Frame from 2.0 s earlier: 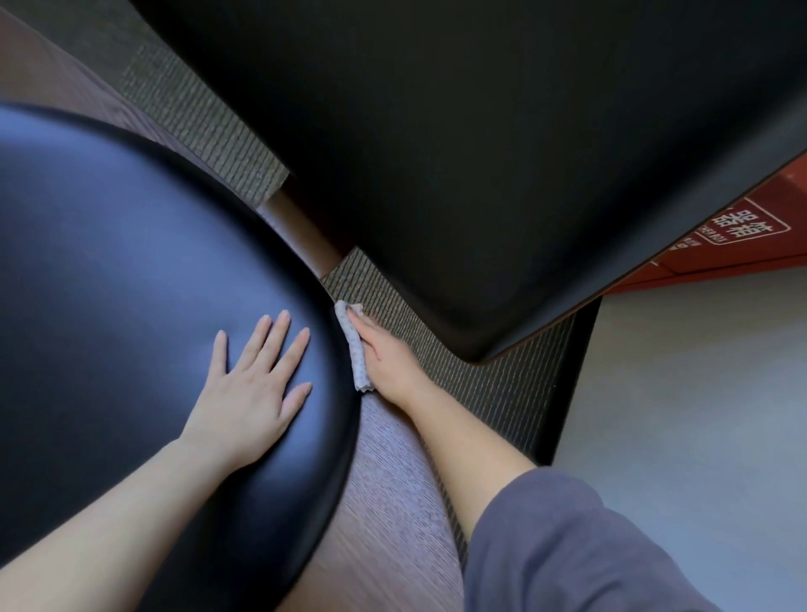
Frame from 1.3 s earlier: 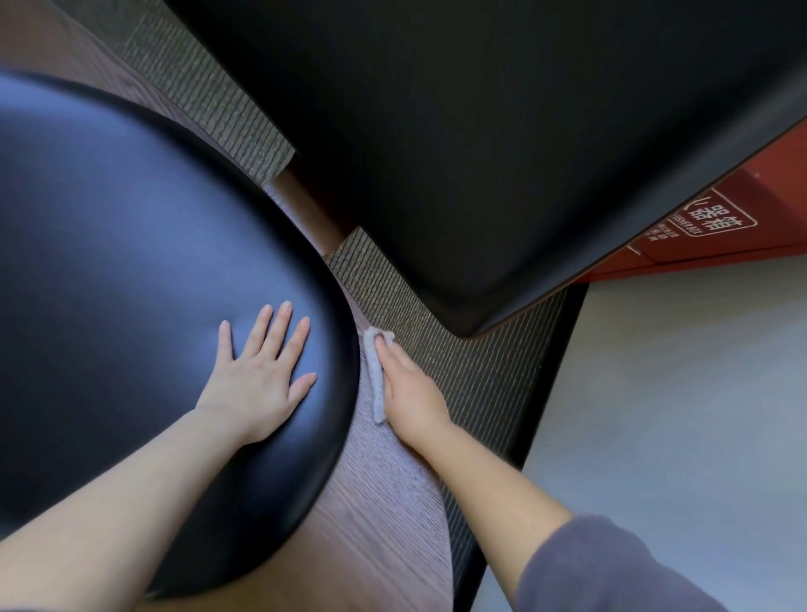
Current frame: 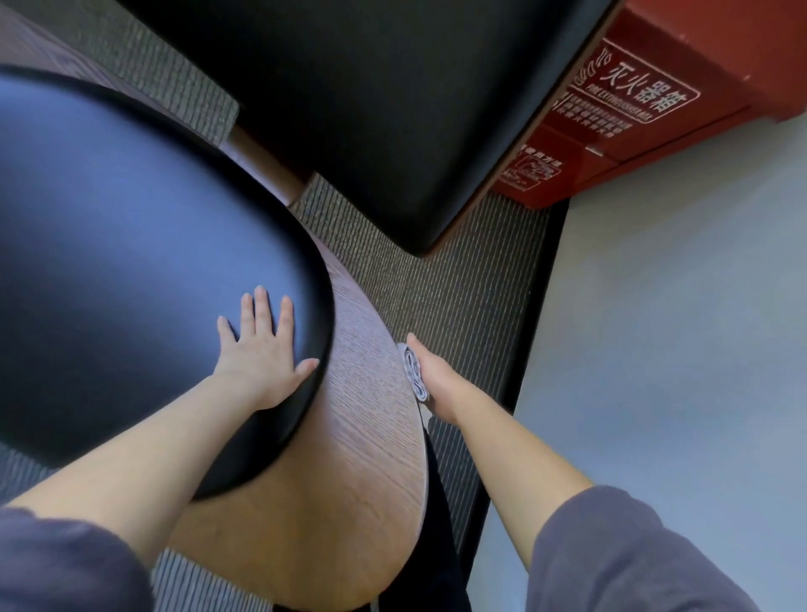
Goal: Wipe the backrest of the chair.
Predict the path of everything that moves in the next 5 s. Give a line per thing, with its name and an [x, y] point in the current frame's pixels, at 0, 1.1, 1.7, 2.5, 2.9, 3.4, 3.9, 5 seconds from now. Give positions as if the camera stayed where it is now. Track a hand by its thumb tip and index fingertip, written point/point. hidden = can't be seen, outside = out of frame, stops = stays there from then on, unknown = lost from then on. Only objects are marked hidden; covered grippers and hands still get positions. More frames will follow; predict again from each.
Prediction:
small light grey towel: [414, 372] [404, 490] [325, 580] [133, 518] [74, 501] [38, 541] outside outside
left hand: [316, 352]/[283, 295] [268, 474]/[255, 406] [147, 510]/[161, 436] [38, 448]/[61, 389] [20, 439]/[44, 381] [23, 483]/[58, 454] outside outside
right hand: [402, 332]/[386, 365] [408, 461]/[396, 476] [334, 561]/[318, 557] [129, 499]/[135, 489] [55, 497]/[73, 476] outside/[8, 529] outside outside

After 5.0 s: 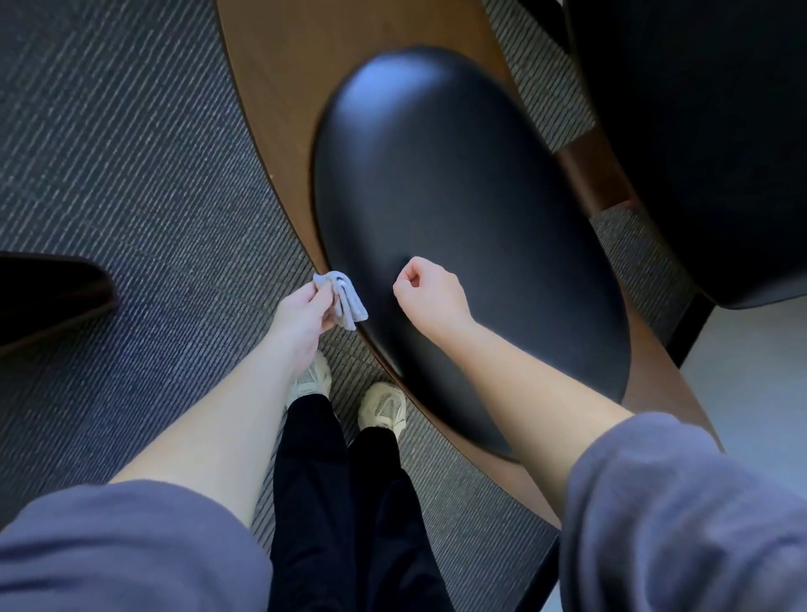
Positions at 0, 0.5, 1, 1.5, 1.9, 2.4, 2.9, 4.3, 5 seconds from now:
small light grey towel: [342, 298] [315, 240] [246, 28] outside hidden hidden hidden [565, 141] [613, 238]
left hand: [328, 281]/[347, 292] [300, 228]/[312, 239] outside outside outside outside [524, 84]/[488, 47] [574, 116]/[585, 126] [497, 213]/[523, 143]
right hand: [411, 283]/[406, 291] [411, 259]/[403, 271] [384, 150]/[401, 132] [375, 149]/[424, 66] [401, 144]/[457, 73] [437, 164]/[496, 111] [468, 182]/[518, 139] [552, 172]/[577, 167] [594, 252]/[593, 238]

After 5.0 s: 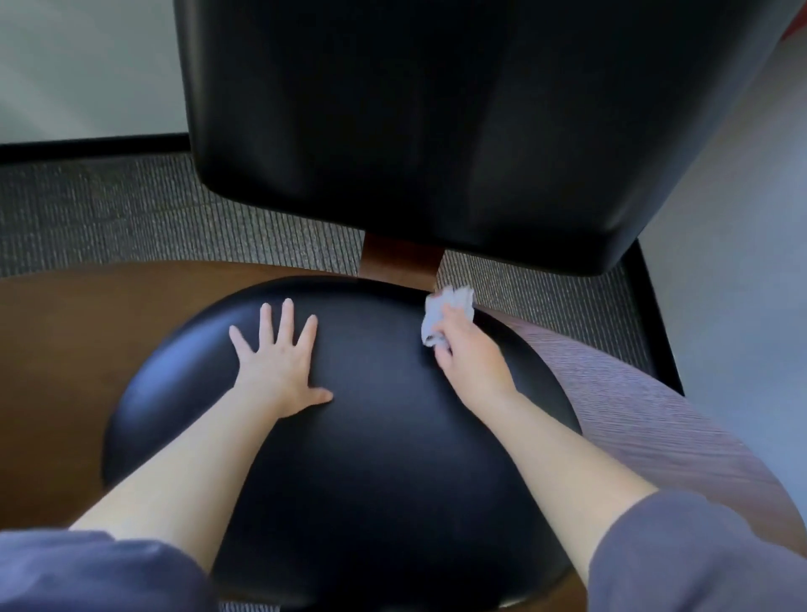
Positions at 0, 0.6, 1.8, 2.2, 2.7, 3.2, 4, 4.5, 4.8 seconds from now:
small light grey towel: [448, 314] [366, 305] outside outside outside outside outside outside [420, 96]
left hand: [336, 388]/[310, 311] [317, 379]/[287, 306] outside outside outside outside [235, 33]/outside outside [260, 35]/outside
right hand: [441, 344]/[435, 324] [383, 336]/[361, 286] outside outside outside outside outside outside [438, 147]/[412, 58]

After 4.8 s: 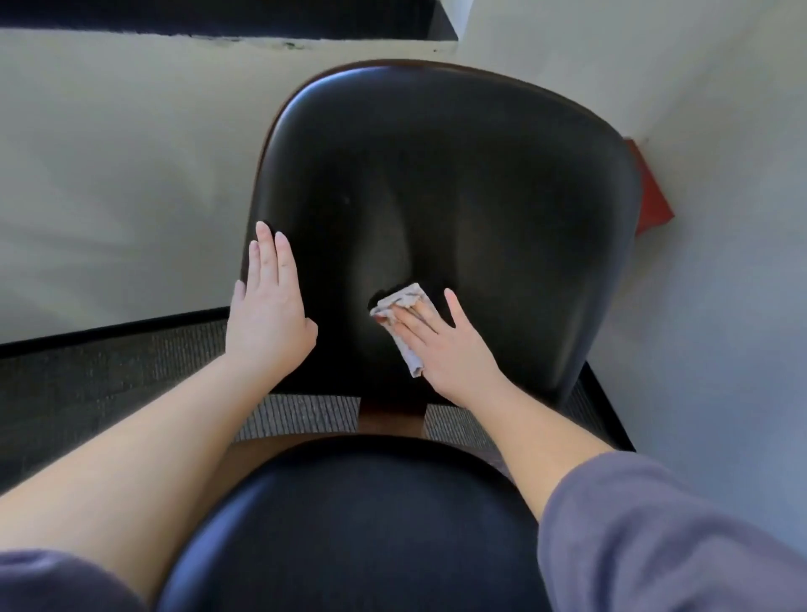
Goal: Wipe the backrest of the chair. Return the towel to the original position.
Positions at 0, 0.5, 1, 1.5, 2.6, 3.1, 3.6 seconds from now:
small light grey towel: [403, 322] [522, 426] [542, 549] outside hidden outside outside
left hand: [302, 316]/[274, 235] [413, 440]/[389, 385] outside/[521, 574] outside unknown
right hand: [419, 356]/[397, 309] [534, 413]/[514, 415] [577, 554]/[534, 532] outside unknown

